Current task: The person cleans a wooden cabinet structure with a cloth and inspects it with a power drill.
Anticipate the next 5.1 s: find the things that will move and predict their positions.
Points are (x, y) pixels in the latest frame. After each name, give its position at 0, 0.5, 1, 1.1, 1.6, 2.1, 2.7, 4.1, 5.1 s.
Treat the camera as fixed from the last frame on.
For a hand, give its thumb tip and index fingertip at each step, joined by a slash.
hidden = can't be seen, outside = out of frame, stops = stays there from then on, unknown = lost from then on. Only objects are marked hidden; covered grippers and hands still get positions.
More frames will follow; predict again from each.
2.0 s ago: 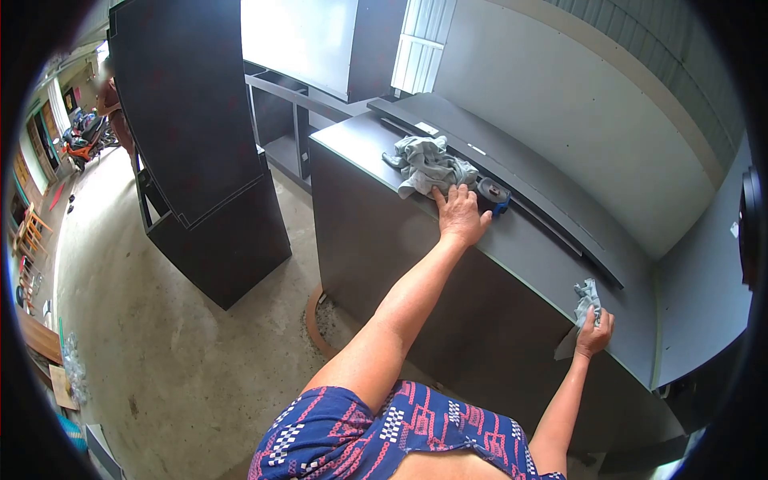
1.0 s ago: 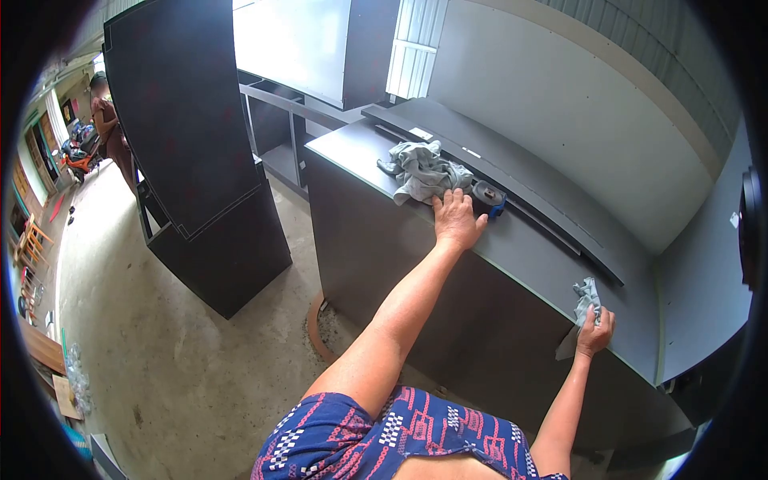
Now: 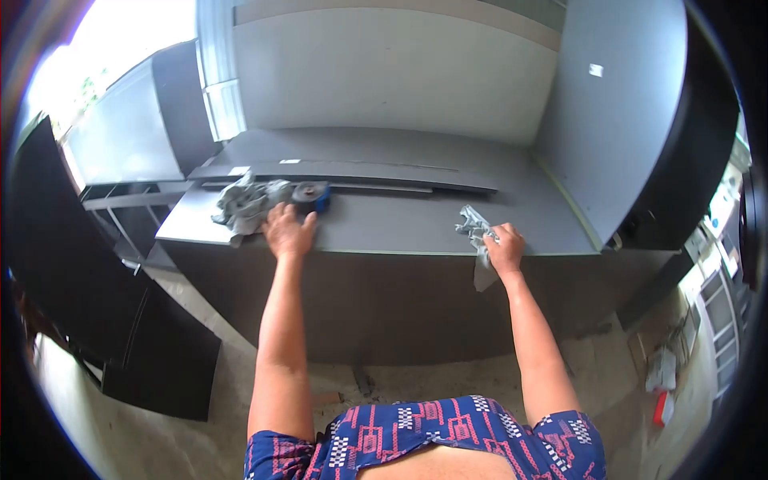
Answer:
small light grey cloth: (479, 236) (548, 240) (544, 226) (541, 221) (536, 217) (544, 232) (556, 225) (527, 233) (346, 243)
left hand: (312, 216)/(291, 206) (319, 303)/(295, 293) (389, 418)/(379, 404) (410, 401)/(405, 385) (551, 234)/(558, 221) (449, 383)/(444, 366) (570, 270)/(575, 220) (553, 265)/(543, 235) (391, 263)/(367, 235)
right hand: (487, 237)/(491, 233) (555, 241)/(560, 239) (550, 229)/(554, 222) (548, 230)/(547, 224) (539, 227)/(544, 218) (548, 233)/(555, 222) (569, 225)/(568, 217) (537, 232)/(538, 224) (352, 234)/(361, 218)

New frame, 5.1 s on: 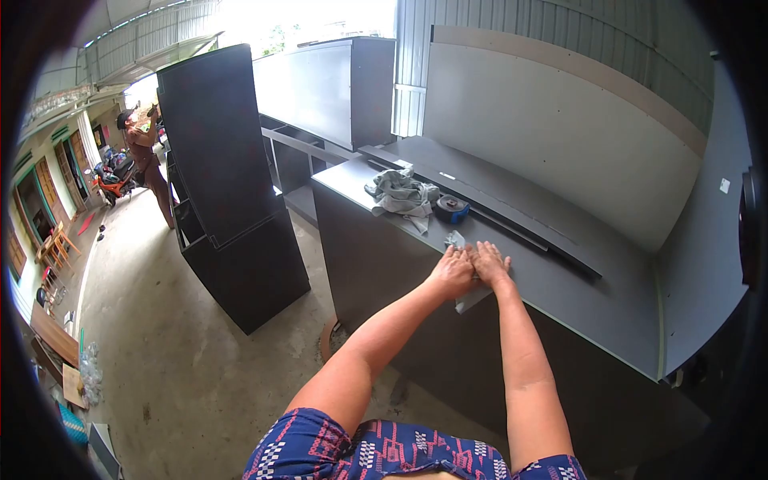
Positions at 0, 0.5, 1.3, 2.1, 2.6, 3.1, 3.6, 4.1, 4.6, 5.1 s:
small light grey cloth: (460, 253) (447, 246) (479, 308) (570, 404) (583, 423) (551, 431) (486, 424) (509, 433) (528, 428) (525, 429)
left hand: (484, 286)/(478, 256) (465, 274)/(458, 245) (493, 333)/(496, 316) (554, 422)/(560, 423) (491, 407)/(493, 409) (450, 421)/(444, 411) (492, 395)/(494, 403) (516, 411)/(515, 422) (530, 436)/(529, 409) (525, 429)/(522, 421)

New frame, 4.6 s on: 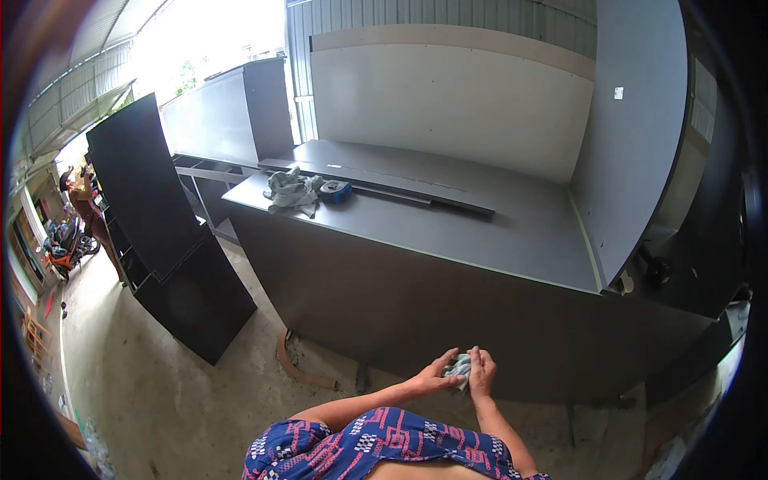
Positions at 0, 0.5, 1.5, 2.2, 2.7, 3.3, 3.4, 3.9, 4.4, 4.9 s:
small light grey cloth: (458, 368) (455, 370) (487, 333) (557, 259) (445, 224) (354, 244) (361, 233) (425, 223) (407, 229) (386, 223)
left hand: (460, 375)/(454, 351) (451, 368)/(450, 363) (427, 374)/(428, 358) (299, 383)/(293, 382) (279, 416)/(275, 422) (301, 365)/(297, 363) (316, 319)/(310, 310) (386, 228)/(378, 212) (387, 232)/(390, 221) (382, 237)/(384, 229)
right hand: (476, 349)/(470, 357) (474, 349)/(475, 345) (485, 335)/(496, 311) (545, 258)/(557, 247) (429, 231)/(438, 217) (370, 238)/(362, 226) (385, 229)/(379, 213) (405, 239)/(416, 219) (424, 239)/(413, 227) (381, 225)/(391, 204)

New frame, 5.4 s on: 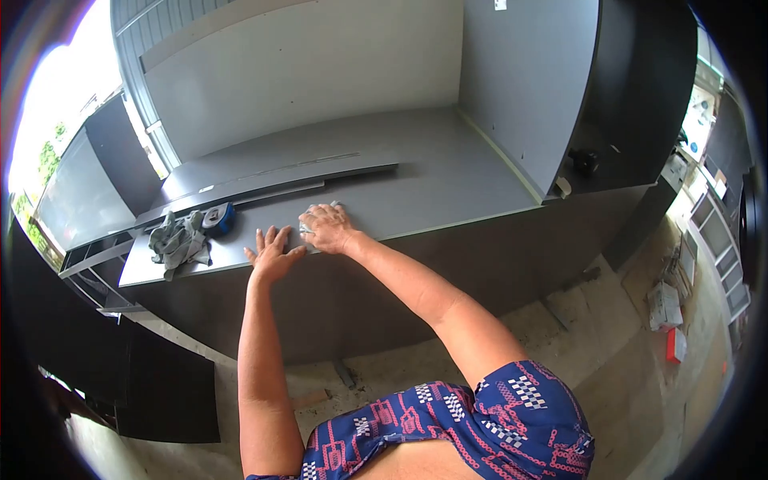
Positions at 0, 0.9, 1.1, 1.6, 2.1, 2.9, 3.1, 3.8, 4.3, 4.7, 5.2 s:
small light grey cloth: (319, 220) (499, 185) (506, 194) (518, 230) (496, 212) (523, 351) hidden hidden hidden hidden hidden
right hand: (306, 233)/(306, 215) (492, 187)/(500, 180) (500, 196)/(507, 190) (512, 218)/(517, 213) (486, 201)/(492, 192) (515, 338)/(518, 333) (504, 365)/(507, 362) (450, 351)/(453, 347) (450, 352)/(453, 347) (459, 354)/(462, 350) (465, 358)/(469, 354)

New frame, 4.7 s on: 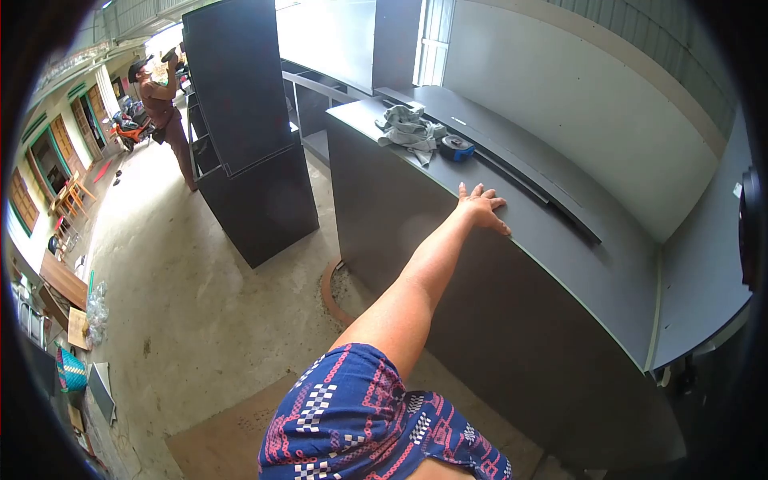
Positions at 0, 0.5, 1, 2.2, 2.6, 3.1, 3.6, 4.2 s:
small light grey cloth: hidden hidden hidden (619, 315) (598, 285) (634, 327) (595, 276) (639, 342)
right hand: (481, 417)/(486, 416) (480, 424)/(485, 424) (479, 428)/(484, 428) (627, 300)/(638, 294) (591, 284)/(602, 274) (632, 321)/(643, 318) (586, 273)/(602, 264) (636, 331)/(647, 332)

